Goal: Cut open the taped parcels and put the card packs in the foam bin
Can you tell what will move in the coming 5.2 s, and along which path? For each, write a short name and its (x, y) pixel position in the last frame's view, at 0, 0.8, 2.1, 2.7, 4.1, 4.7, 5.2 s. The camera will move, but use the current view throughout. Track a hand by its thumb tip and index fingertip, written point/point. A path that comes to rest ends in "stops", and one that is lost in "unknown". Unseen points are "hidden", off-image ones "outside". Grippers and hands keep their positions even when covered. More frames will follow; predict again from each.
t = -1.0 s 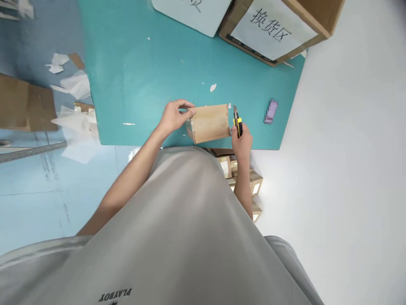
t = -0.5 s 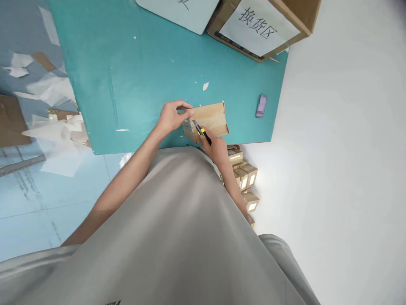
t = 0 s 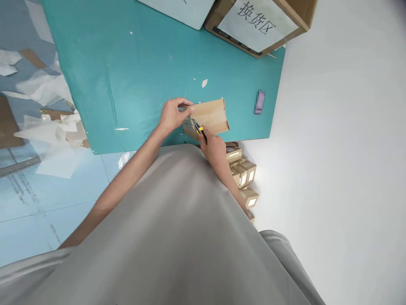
small brown cardboard parcel: (208, 119) (210, 120) (216, 119) (214, 119) (184, 123) (201, 120) (203, 119)
yellow and black utility knife: (202, 132) (236, 125) (235, 129) (232, 130) (213, 128) (223, 115) (195, 122)
left hand: (193, 110)/(193, 107) (196, 125)/(190, 101) (232, 128)/(232, 117) (231, 127)/(230, 116) (184, 136)/(181, 118) (188, 127)/(183, 114) (185, 128)/(183, 114)
right hand: (201, 136)/(203, 126) (237, 125)/(234, 120) (237, 132)/(233, 123) (234, 136)/(234, 127) (212, 117)/(209, 122) (222, 119)/(221, 111) (200, 124)/(195, 120)

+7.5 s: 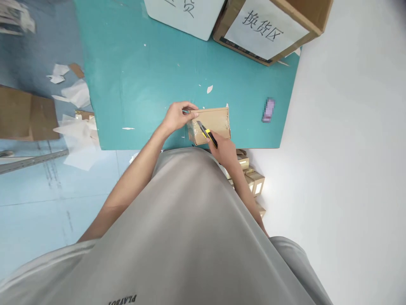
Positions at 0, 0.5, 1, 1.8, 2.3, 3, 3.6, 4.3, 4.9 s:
yellow and black utility knife: (209, 136) (199, 137) (197, 143) (200, 146) (227, 144) (232, 138) (229, 139) (235, 142) (232, 134)
left hand: (198, 116)/(198, 111) (197, 116)/(198, 112) (196, 116)/(199, 113) (197, 119)/(200, 115) (196, 117)/(197, 108) (192, 124)/(200, 113) (198, 146)/(199, 127) (203, 126)/(194, 105) (230, 131)/(232, 119)
right hand: (209, 139)/(210, 130) (199, 144)/(204, 138) (195, 148)/(202, 140) (198, 150)/(204, 144) (223, 146)/(227, 143) (230, 140)/(234, 138) (228, 139)/(232, 135) (237, 138)/(234, 135) (233, 138)/(234, 130)

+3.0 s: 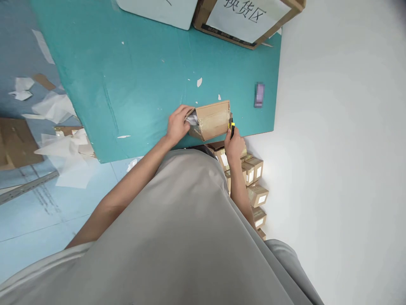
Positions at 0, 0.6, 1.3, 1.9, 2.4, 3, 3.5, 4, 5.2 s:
small brown cardboard parcel: (209, 120) (207, 117) (211, 114) (210, 114) (209, 118) (210, 115) (213, 117) (220, 109) (195, 110)
yellow and black utility knife: (232, 129) (228, 130) (233, 132) (228, 125) (229, 134) (235, 122) stops
white foam wrapping sheet: (192, 119) (186, 117) (180, 114) (185, 116) (188, 116) (179, 115) (192, 115) (205, 115) (188, 119)
left hand: (192, 121)/(197, 109) (200, 141)/(198, 123) (204, 121)/(192, 102) (229, 122)/(229, 109) (229, 125)/(230, 108) (190, 113)/(180, 111) (198, 121)/(201, 120) (213, 128)/(217, 119) (204, 127)/(200, 129)
right hand: (231, 131)/(234, 128) (229, 131)/(231, 126) (237, 128)/(233, 125) (233, 128)/(233, 120) (234, 137)/(233, 136) (235, 123)/(239, 120) (228, 117)/(230, 109) (240, 111)/(230, 113) (199, 120)/(196, 108)

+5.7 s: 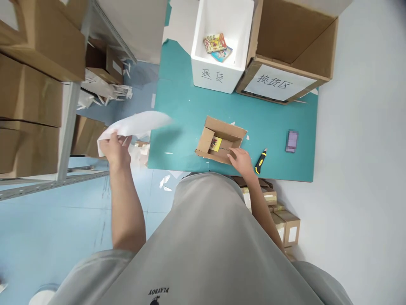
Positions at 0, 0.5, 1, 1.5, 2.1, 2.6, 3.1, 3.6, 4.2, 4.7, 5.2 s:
white foam wrapping sheet: (132, 127) (131, 132) (131, 139) hidden hidden hidden hidden hidden hidden hidden hidden
green and yellow card pack: (216, 144) (216, 144) (216, 144) (219, 141) (224, 136) (232, 128) (234, 132) (228, 131) (218, 104) (226, 59) (226, 59)

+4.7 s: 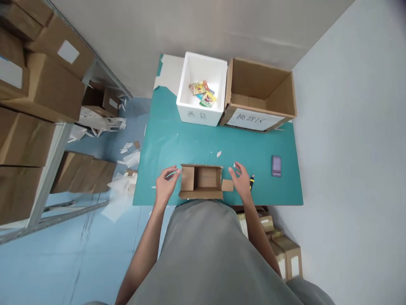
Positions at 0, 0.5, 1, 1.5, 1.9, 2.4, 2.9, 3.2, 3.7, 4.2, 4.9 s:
small brown cardboard parcel: (202, 182) (203, 182) (208, 180) (200, 172) (198, 171) (192, 175) (195, 175) (195, 178) (199, 174) (203, 178) (207, 180)
left hand: (182, 171)/(178, 169) (195, 181)/(182, 166) (186, 181)/(189, 175) (176, 177)/(175, 177) (178, 171)/(189, 173) (187, 184)/(182, 180) (191, 183)/(186, 180) (193, 185)/(189, 182) (196, 181)/(191, 179) (201, 188)/(200, 191) (200, 188)/(193, 189)
right hand: (229, 168)/(233, 162) (219, 179)/(221, 176) (229, 177)/(229, 177) (226, 186)/(223, 183) (220, 173)/(218, 171) (215, 179)/(214, 180) (232, 177)/(222, 193) (229, 164)/(215, 171) (228, 160)/(226, 155) unknown

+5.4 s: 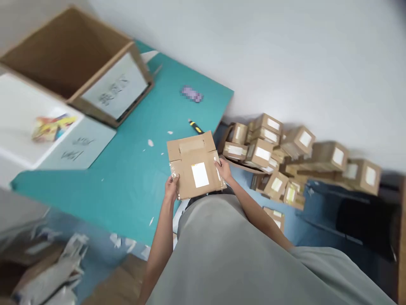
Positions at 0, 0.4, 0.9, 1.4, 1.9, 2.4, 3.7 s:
small brown cardboard parcel: (196, 165) (230, 170) (269, 194) (288, 245) (283, 220) (283, 220) hidden
left hand: (180, 174)/(179, 175) (235, 173)/(233, 169) (307, 202)/(309, 199) (331, 242)/(332, 237) (288, 196)/(279, 195) (219, 172)/(217, 168) (176, 144)/(177, 145)
right hand: (215, 162)/(218, 166) (273, 190)/(271, 192) (327, 238)/(322, 234) (339, 289)/(337, 294) (295, 220)/(293, 218) (242, 161)/(239, 160) (184, 129)/(183, 131)

